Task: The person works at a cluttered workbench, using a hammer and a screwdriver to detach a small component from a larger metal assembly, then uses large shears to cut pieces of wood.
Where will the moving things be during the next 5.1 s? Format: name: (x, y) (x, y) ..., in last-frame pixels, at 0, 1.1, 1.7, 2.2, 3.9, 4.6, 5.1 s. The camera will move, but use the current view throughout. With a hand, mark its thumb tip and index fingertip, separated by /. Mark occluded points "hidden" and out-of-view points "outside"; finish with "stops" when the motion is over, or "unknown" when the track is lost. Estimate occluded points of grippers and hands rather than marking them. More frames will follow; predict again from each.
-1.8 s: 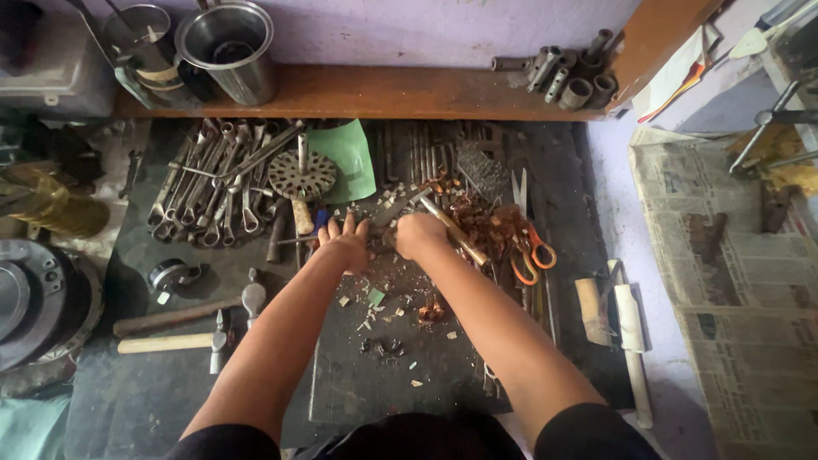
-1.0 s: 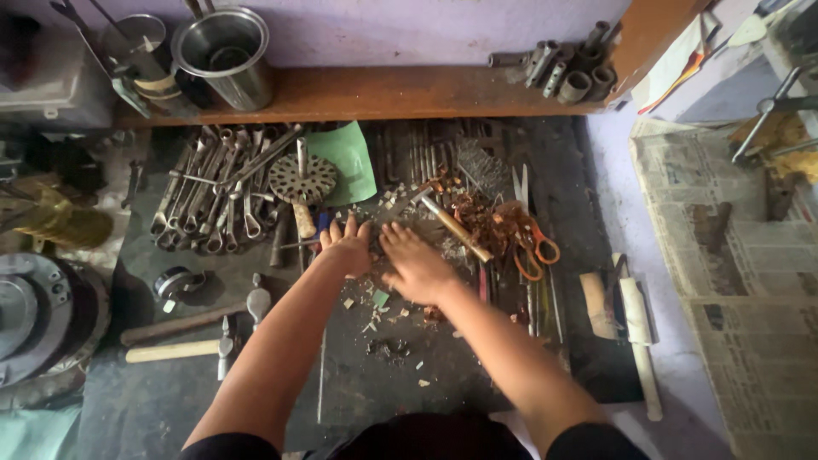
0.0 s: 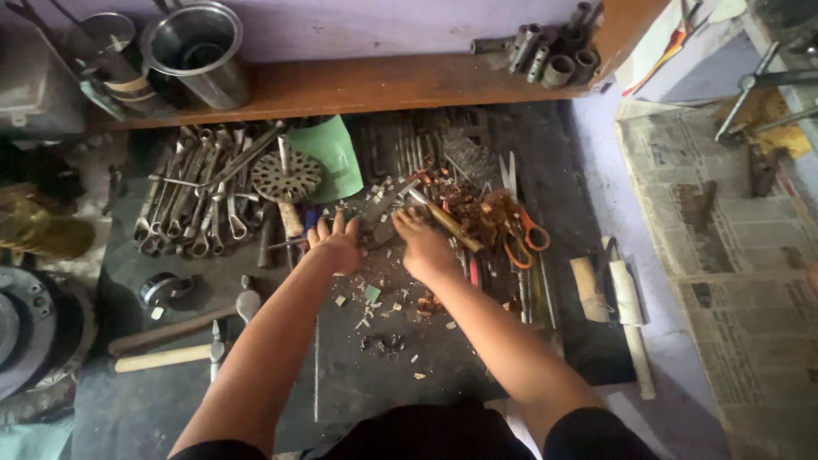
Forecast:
large rusty metal shears: (376, 236) (373, 240) (372, 236) (375, 238) (365, 230) (392, 228) (382, 235)
left hand: (365, 252)/(355, 217) (365, 254)/(356, 217) (366, 255)/(355, 219) (366, 256)/(356, 219) (47, 216)/(24, 199) (386, 255)/(387, 250) (369, 255)/(368, 216)
right hand: (416, 242)/(397, 216) (409, 256)/(386, 223) (407, 231)/(403, 218) (405, 231)/(402, 227) (407, 225)/(406, 220) (414, 256)/(421, 232) (422, 257)/(434, 264)

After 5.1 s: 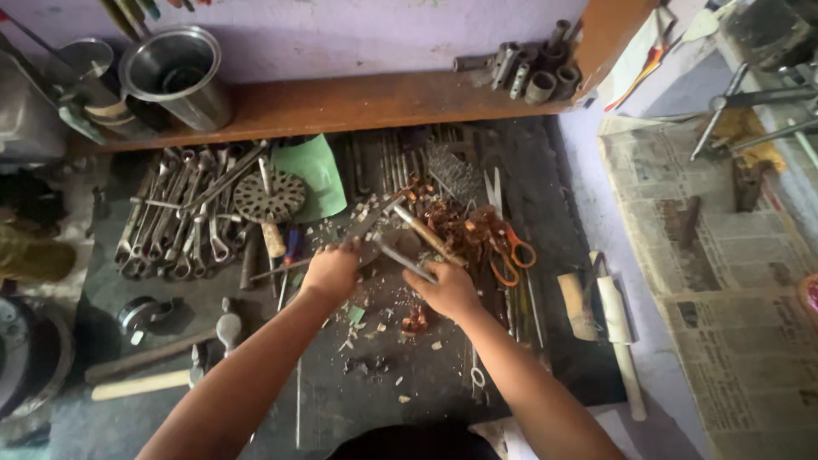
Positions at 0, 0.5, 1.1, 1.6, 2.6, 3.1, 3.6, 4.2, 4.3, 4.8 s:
large rusty metal shears: (371, 254) (370, 255) (371, 253) (372, 258) (360, 250) (358, 249) (352, 250) (347, 257) (352, 254) (354, 254)
silver ring spanner: (409, 263) (399, 260) (396, 255) (397, 262) (427, 272) (416, 253) (411, 259) (373, 303) (377, 305) (402, 242)
left hand: (357, 275)/(356, 235) (360, 275)/(354, 248) (360, 276)/(355, 251) (364, 278)/(356, 258) (344, 259)/(342, 251) (350, 277)/(344, 264) (349, 283)/(349, 252) (348, 271)/(348, 250) (349, 264)/(356, 246) (355, 284)/(352, 247)
right hand: (411, 277)/(423, 284) (404, 262)/(412, 271) (399, 246)/(414, 261) (398, 259)/(408, 277) (395, 261)/(402, 258) (385, 241)/(390, 239) (381, 249)/(390, 251) (358, 254)/(358, 263) (367, 254)/(357, 265) (382, 243)/(385, 246)

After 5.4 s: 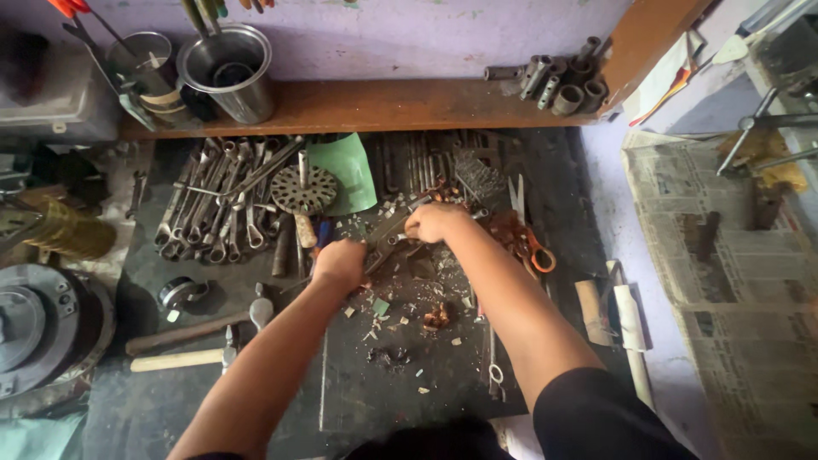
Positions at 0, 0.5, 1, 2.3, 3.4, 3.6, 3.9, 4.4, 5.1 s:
large rusty metal shears: (378, 248) (376, 247) (376, 248) (383, 225) (372, 184) (375, 175) (416, 194) (392, 176) (377, 189)
silver ring spanner: (428, 227) (436, 230) (441, 237) (458, 233) stops
left hand: (368, 287)/(356, 266) (369, 284)/(360, 253) (370, 284)/(360, 251) (384, 252)/(360, 236) (381, 228)/(387, 249) (390, 223)/(384, 255) (388, 228)/(377, 231) (399, 218)/(409, 236) (390, 235)/(380, 252)
right hand: (409, 238)/(411, 236) (406, 234)/(416, 237) (406, 236)/(419, 242) (384, 295)/(389, 268) (405, 237)/(394, 241) (397, 245)/(416, 226) (444, 255)/(459, 263) (403, 248)/(397, 259) (405, 276)/(412, 271)

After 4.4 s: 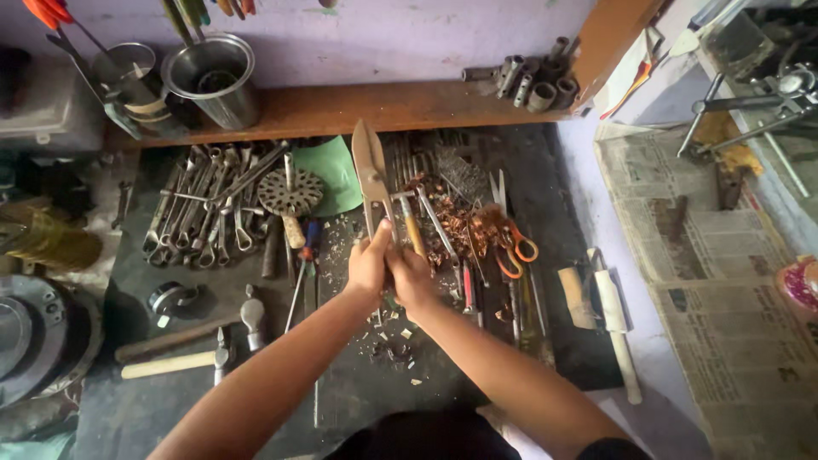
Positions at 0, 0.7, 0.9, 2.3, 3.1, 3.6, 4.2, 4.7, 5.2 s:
large rusty metal shears: (373, 181) (359, 194) (362, 199) (344, 194) (379, 181) (379, 185) (373, 189) (382, 178) (366, 199)
left hand: (382, 221)/(393, 238) (375, 237)/(366, 255) (369, 242)/(349, 260) (371, 207)/(364, 220) (389, 217)/(370, 170) (385, 217)/(375, 181) (379, 227)/(375, 203) (395, 216)/(382, 201) (385, 217)/(376, 208)
right hand: (388, 249)/(382, 260) (392, 277)/(398, 272) (395, 279)/(403, 273) (406, 271)/(395, 264) (380, 192)/(383, 166) (387, 178)/(389, 150) (366, 200)/(375, 182) (367, 178)/(380, 173) (376, 178)/(373, 156)

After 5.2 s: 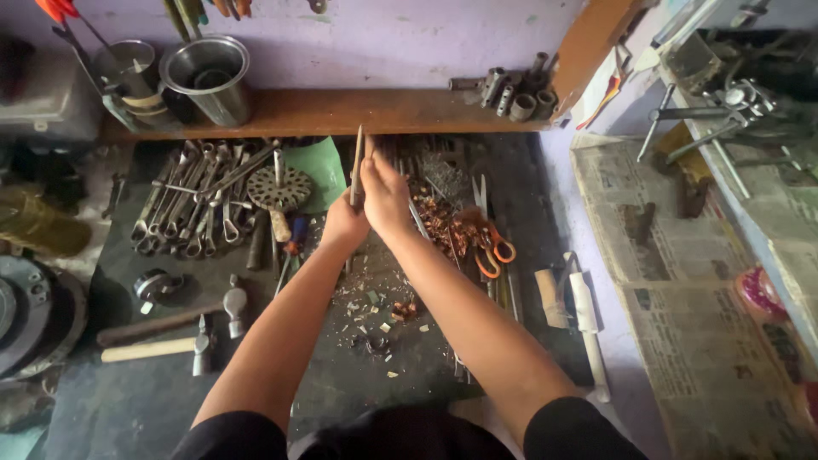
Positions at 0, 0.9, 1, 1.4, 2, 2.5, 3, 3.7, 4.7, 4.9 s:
large rusty metal shears: (357, 181) (347, 187) (353, 190) (367, 192) (372, 233) (373, 250) (373, 251) (364, 247) (363, 242) (368, 239)
long flat metal file: (335, 280) (335, 280) (335, 280) (335, 280) (347, 219) (317, 210) stops
left hand: (374, 201)/(366, 192) (373, 211)/(372, 205) (375, 216)/(371, 207) (372, 221)/(370, 207) (364, 262)/(352, 208) (371, 261)/(352, 254) (367, 283)/(358, 256) (358, 273)/(349, 230) stops
right hand: (366, 160)/(365, 140) (358, 185)/(360, 180) (361, 180)/(365, 182) (392, 181)/(388, 176) (425, 233)/(432, 231) (399, 255)/(405, 248) (392, 236)/(390, 230) (391, 229)/(390, 226) (398, 235)/(396, 233) (401, 236)/(398, 232)

